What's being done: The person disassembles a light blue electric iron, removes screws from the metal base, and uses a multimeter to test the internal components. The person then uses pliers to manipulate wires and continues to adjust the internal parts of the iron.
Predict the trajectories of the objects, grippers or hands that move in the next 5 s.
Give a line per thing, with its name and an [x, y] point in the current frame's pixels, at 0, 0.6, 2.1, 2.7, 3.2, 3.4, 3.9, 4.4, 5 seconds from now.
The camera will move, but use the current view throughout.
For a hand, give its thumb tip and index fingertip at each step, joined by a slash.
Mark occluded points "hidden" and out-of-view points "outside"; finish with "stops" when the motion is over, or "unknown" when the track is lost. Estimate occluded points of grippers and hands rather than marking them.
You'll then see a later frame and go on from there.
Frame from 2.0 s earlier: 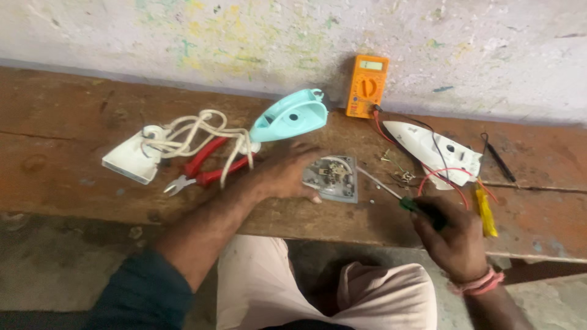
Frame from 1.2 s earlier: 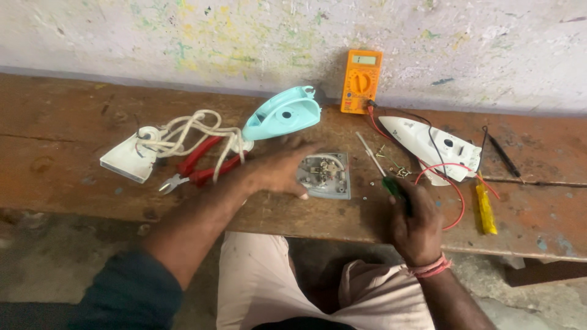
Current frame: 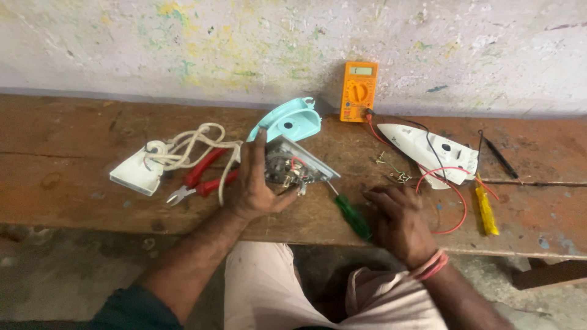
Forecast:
metal iron soleplate: [293, 165] [297, 168] [320, 177] [322, 177] [322, 178] [321, 178] [295, 174] [301, 176] [297, 170]
green-handled screwdriver: [339, 200] [339, 200] [391, 216] [378, 191] [369, 185] [367, 187] [371, 186] [413, 179] [379, 180]
red-handled pliers: [202, 180] [202, 180] [202, 180] [202, 180] [202, 180] [202, 180] [202, 180] [202, 180] [186, 176]
left hand: [302, 184]/[260, 132] [302, 190]/[273, 135] [312, 200]/[321, 148] [312, 197]/[322, 157] [313, 197]/[320, 157] [314, 197]/[321, 154] [359, 203]/[361, 180] [370, 196]/[372, 177] [372, 193]/[370, 173]
right hand: [371, 208]/[362, 191] [377, 197]/[372, 183] [419, 232]/[420, 219] [406, 201]/[402, 186] [390, 189]/[389, 179] [387, 191]/[387, 179] [388, 192]/[385, 179] [322, 180]/[316, 154] [169, 191]/[148, 177]

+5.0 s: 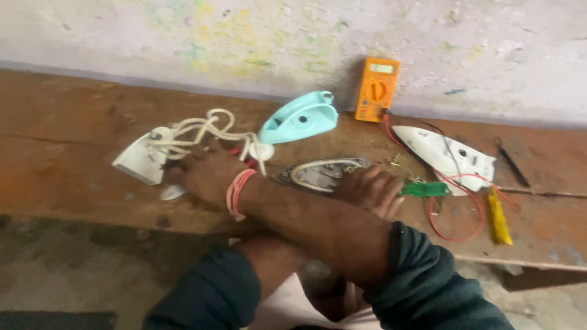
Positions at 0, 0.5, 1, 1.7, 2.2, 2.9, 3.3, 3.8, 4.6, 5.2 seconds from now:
metal iron soleplate: [323, 174] [322, 178] [324, 180] [322, 180] [321, 176] [320, 174] [322, 175] [318, 175] [340, 186] [343, 186]
green-handled screwdriver: [408, 190] [400, 197] [404, 195] [400, 197] [398, 192] [397, 191] [400, 192] [392, 193] [391, 203] [391, 207]
red-handled pliers: [204, 172] [438, 209] [470, 229] [472, 233] [485, 221] [563, 216] [570, 221] [457, 233] [538, 211] [538, 211]
left hand: [400, 202]/[400, 182] [397, 205]/[398, 185] [405, 210]/[408, 188] [401, 209]/[409, 187] [398, 205]/[404, 186] [399, 206]/[399, 187] [402, 206]/[403, 189] [394, 206]/[401, 187] [333, 211]/[338, 156] [329, 207]/[336, 162]
right hand: [186, 188]/[164, 172] [457, 200]/[434, 164] [465, 237]/[471, 198] [461, 234]/[465, 197] [476, 228]/[481, 191] [512, 209]/[518, 189] [518, 212]/[519, 192] [451, 233]/[448, 207] [452, 209]/[460, 188] [390, 220]/[402, 206]

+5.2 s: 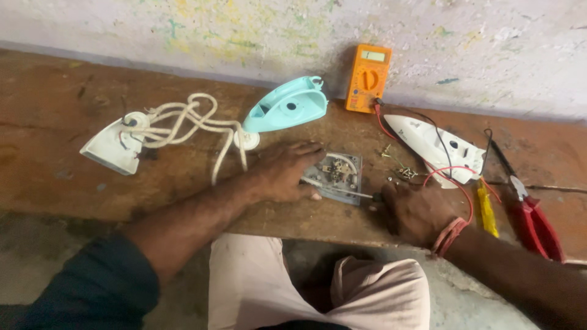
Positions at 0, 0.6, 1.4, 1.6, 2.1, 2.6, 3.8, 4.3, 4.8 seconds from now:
metal iron soleplate: [328, 176] [327, 175] [329, 176] [329, 177] [328, 178] [330, 179] [328, 177] [323, 173] [326, 156]
green-handled screwdriver: [376, 197] [375, 197] [374, 190] [373, 189] [375, 200] [373, 193] [366, 188] [374, 195] [409, 204]
left hand: [314, 198]/[322, 151] [316, 198]/[322, 151] [314, 197]/[323, 152] [313, 198]/[322, 154] [314, 200]/[324, 154] [314, 199]/[325, 154] [312, 198]/[323, 154] [311, 197]/[321, 142] [316, 195]/[325, 125]
right hand: [375, 211]/[388, 196] [371, 200]/[381, 204] [375, 205]/[387, 191] [376, 202]/[391, 189] [379, 198]/[384, 212] [383, 206]/[390, 194] [370, 195]/[373, 194] [375, 208]/[382, 197] [406, 215]/[412, 209]

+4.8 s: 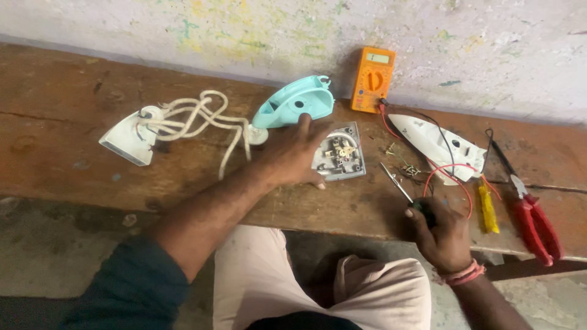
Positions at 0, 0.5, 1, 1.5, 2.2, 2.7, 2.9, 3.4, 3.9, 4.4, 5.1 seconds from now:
green-handled screwdriver: [412, 203] [404, 202] [380, 214] [368, 203] [363, 193] [401, 204] [411, 205] [400, 195] [401, 191] [391, 194] [388, 197]
left hand: [321, 191]/[331, 124] [315, 186]/[334, 135] [318, 189]/[332, 134] [318, 188]/[330, 133] [308, 185]/[326, 132] [308, 157]/[319, 130] [315, 159]/[319, 139] [314, 161]/[317, 143] [335, 196]/[338, 135] stops
right hand: [409, 212]/[414, 207] [407, 218]/[409, 204] [393, 233]/[386, 215] [380, 226]/[370, 206] [376, 212]/[368, 198] [412, 219]/[404, 201] [425, 220]/[419, 203] [408, 217]/[402, 201] [413, 208]/[405, 194] [402, 220]/[385, 191] [396, 217]/[390, 198]

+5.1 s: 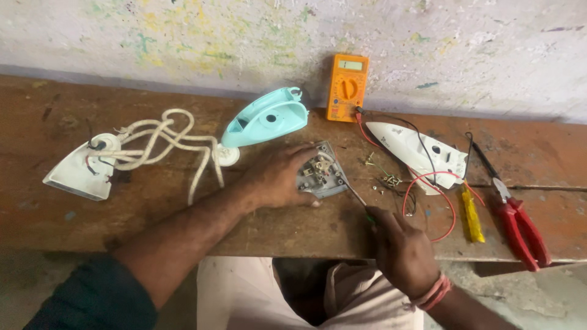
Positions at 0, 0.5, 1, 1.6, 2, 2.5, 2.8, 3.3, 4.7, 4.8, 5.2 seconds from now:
green-handled screwdriver: [368, 209] [373, 202] [373, 199] [371, 206] [370, 200] [363, 196] [364, 197] [365, 201] [371, 201] [370, 201] [371, 210]
right hand: [377, 230]/[370, 210] [378, 214]/[375, 197] [376, 209]/[386, 204] [374, 218]/[375, 198] [375, 217]/[367, 200] [376, 221]/[368, 199] [371, 213]/[369, 203] [374, 215]/[363, 197] [377, 203]/[382, 221] [370, 199]/[376, 211] [370, 221]/[380, 220]

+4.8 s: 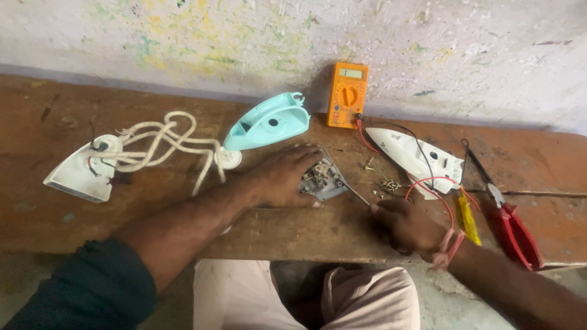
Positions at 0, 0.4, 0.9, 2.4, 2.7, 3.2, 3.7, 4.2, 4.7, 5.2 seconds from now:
metal iron soleplate: [316, 178] [316, 177] [316, 178] [337, 190] [337, 191] [316, 193] stops
green-handled screwdriver: [371, 205] [372, 214] [370, 215] [405, 210] stops
left hand: [314, 206]/[320, 151] [314, 207]/[325, 152] [312, 209]/[323, 152] [342, 210]/[338, 165] [339, 202]/[336, 168] [350, 157]/[348, 150] [349, 164]/[348, 158] [344, 162]/[344, 155] stops
right hand: [371, 204]/[376, 216] [371, 225]/[381, 224] [367, 230]/[380, 221] [415, 227]/[414, 213] stops

